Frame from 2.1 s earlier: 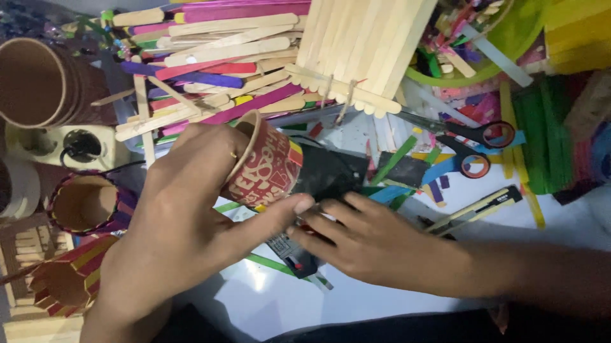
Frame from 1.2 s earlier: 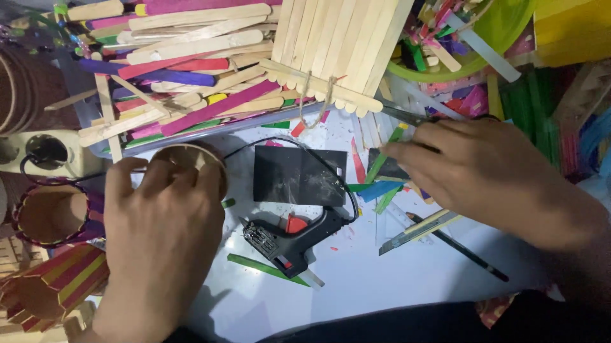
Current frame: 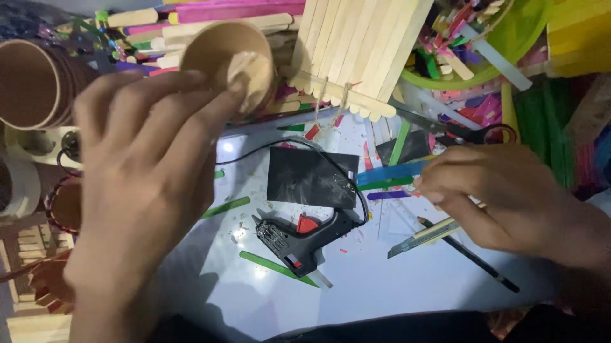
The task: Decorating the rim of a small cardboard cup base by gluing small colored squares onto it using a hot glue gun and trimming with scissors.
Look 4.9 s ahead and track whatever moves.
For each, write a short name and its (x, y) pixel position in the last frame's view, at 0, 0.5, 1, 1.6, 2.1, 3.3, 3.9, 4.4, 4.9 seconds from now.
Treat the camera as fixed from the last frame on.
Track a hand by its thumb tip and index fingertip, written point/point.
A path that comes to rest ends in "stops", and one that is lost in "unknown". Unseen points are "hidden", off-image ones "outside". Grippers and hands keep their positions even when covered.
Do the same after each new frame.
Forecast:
red printed paper cup with colored squares: (229, 71) (236, 81) stops
green craft stick: hidden (393, 228) (379, 215) (366, 204) (361, 211) (358, 202) (385, 206) (405, 248) (433, 239)
black sandpaper sheet: (312, 177) (312, 177) (312, 177) (312, 177) (312, 177) (322, 174) (319, 170) (315, 161) (318, 162)
translucent blue strip: (415, 171) (378, 176) (378, 176) (378, 176) (378, 176) (378, 176) (378, 176) (378, 176) (462, 164)
left hand: (210, 109)/(234, 91) (350, 248)/(354, 220) (331, 231)/(332, 195) (313, 213)/(313, 186) (318, 211)/(311, 180) (294, 184)/(321, 169) (291, 179)/(325, 151) (286, 170)/(297, 175) (298, 182)/(310, 181)
right hand: (430, 194)/(417, 181) (386, 237)/(367, 209) (378, 227)/(361, 196) (393, 221)/(382, 211) (375, 226)/(373, 218) (347, 182)/(336, 185) (366, 199)/(366, 193) (387, 246)/(398, 238) (400, 232)/(399, 219)

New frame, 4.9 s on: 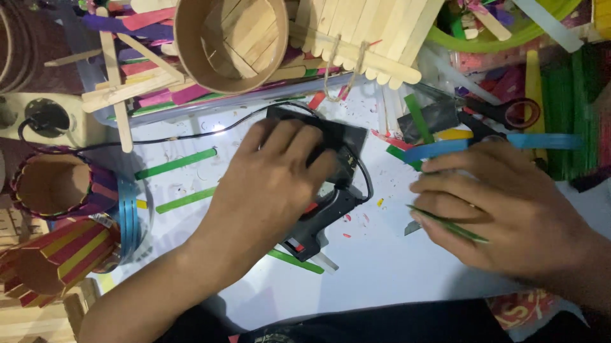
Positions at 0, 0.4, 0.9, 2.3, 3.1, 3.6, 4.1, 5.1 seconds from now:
green craft stick: (449, 225) (360, 167) (374, 154) (371, 140) (367, 139) (379, 144) (389, 152) (391, 146)
black sandpaper sheet: (323, 141) (310, 142) (309, 140) (312, 140) (309, 141) (312, 141) stops
translucent blue strip: (492, 142) (530, 138) stops
left hand: (300, 163)/(315, 162) (310, 181)/(326, 169) (315, 184)/(334, 152) (326, 179)/(346, 143) (324, 180)/(346, 147) (323, 179)/(346, 149) (324, 178)/(347, 148) (327, 173)/(345, 148)
right hand: (411, 218)/(411, 204) (342, 160)/(345, 159) (352, 145)/(360, 144) (358, 143)/(362, 132) (355, 134)/(358, 128) (361, 139)/(366, 134) (362, 140)/(362, 131) (359, 136)/(360, 129)

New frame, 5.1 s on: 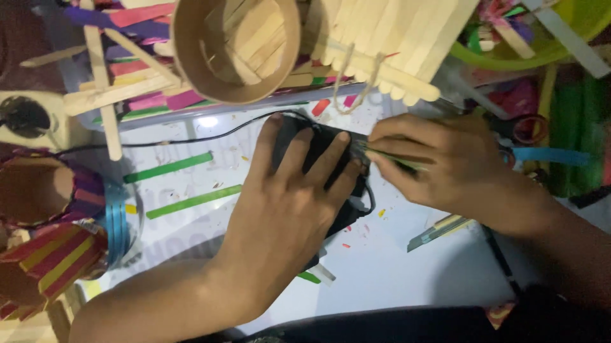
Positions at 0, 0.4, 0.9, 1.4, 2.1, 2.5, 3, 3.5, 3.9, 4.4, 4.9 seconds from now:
green craft stick: (397, 159) (383, 157) (443, 129) (377, 169) (392, 165) (382, 167) (373, 160) (370, 163) (378, 171) (372, 170) (438, 139)
right hand: (364, 147)/(365, 140) (363, 146)/(363, 141) (386, 163)/(385, 159) (366, 144)/(368, 144) (368, 149)/(367, 145) (357, 151)/(359, 145) (359, 147)/(363, 146) (355, 148)/(362, 149) (360, 157)/(365, 152) (364, 153)/(364, 152) (387, 186)/(380, 187)

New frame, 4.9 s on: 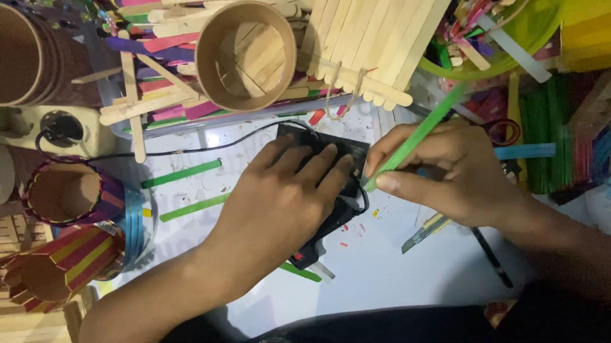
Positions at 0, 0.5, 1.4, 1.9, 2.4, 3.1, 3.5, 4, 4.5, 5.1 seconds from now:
red printed paper cup with colored squares: (246, 56) (246, 56) (246, 56) (246, 56) (246, 56) (246, 56) (229, 48) (329, 142) (347, 137) (350, 174)
green craft stick: (416, 136) (430, 162) (394, 217) (409, 191) (411, 189) (416, 188) (410, 183) hidden hidden hidden
left hand: (326, 178)/(342, 162) (360, 199)/(334, 204) (356, 213)/(356, 209) unknown
right hand: (376, 177)/(370, 180) (381, 197)/(372, 185) (415, 206)/(369, 192) (375, 209)/(362, 164) (374, 210)/(374, 163) (372, 200)/(371, 179) (372, 191)/(365, 178) (340, 208)/(363, 164) (363, 212)/(340, 179) (381, 250)/(373, 169)

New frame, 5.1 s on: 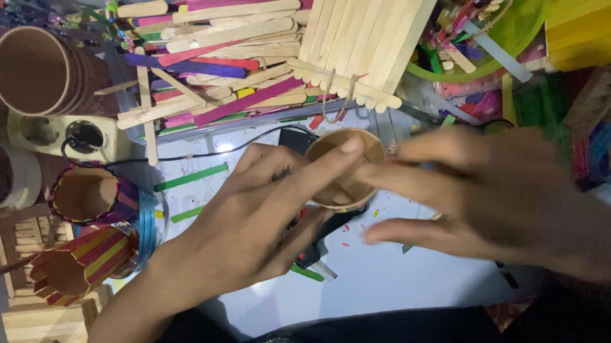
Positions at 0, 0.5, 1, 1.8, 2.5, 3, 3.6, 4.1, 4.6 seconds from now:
red printed paper cup with colored squares: (345, 170) (358, 180) (322, 152) (331, 163) (321, 181) (316, 185) (312, 165) (281, 125) (235, 101)
left hand: (327, 209)/(342, 148) (263, 247)/(252, 153) (293, 195)/(289, 168) (328, 227)/(324, 195) (319, 226)/(302, 209) (316, 233)/(303, 221) (319, 217)/(297, 202) (298, 168)/(274, 162) (263, 148)/(243, 133)
right hand: (378, 244)/(366, 165) (382, 229)/(363, 200) (466, 161)/(439, 173) (383, 204)/(369, 183) (388, 176)/(385, 171) (358, 195)/(357, 162) (397, 180)/(402, 179) unknown

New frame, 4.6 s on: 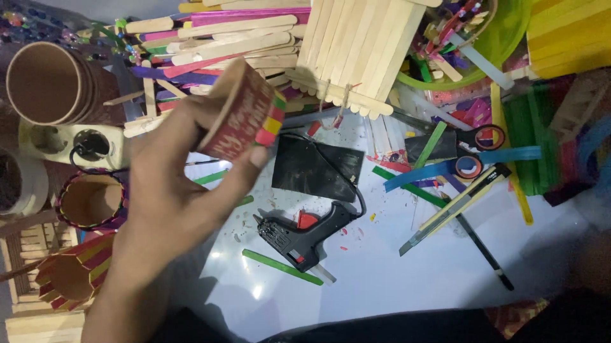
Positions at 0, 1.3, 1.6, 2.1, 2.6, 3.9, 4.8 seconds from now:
red printed paper cup with colored squares: (243, 114) (277, 126) (283, 137) (280, 155) (277, 154) (264, 126) (312, 169)
black hot glue gun: (303, 236) (303, 236) (303, 236) (303, 236) (303, 236) (427, 183) (453, 149)
left hand: (267, 157)/(249, 143) (281, 170)/(260, 155) (285, 183)/(261, 165) (277, 201)/(261, 183) (276, 200)/(260, 193) (272, 174)/(241, 163) (309, 210)/(297, 180)
right hand: (475, 163)/(467, 100) (439, 216)/(439, 196) (389, 197)/(385, 175) (320, 248)/(300, 230) (418, 210)/(384, 190) (444, 239)/(391, 192) (402, 188)/(347, 133)

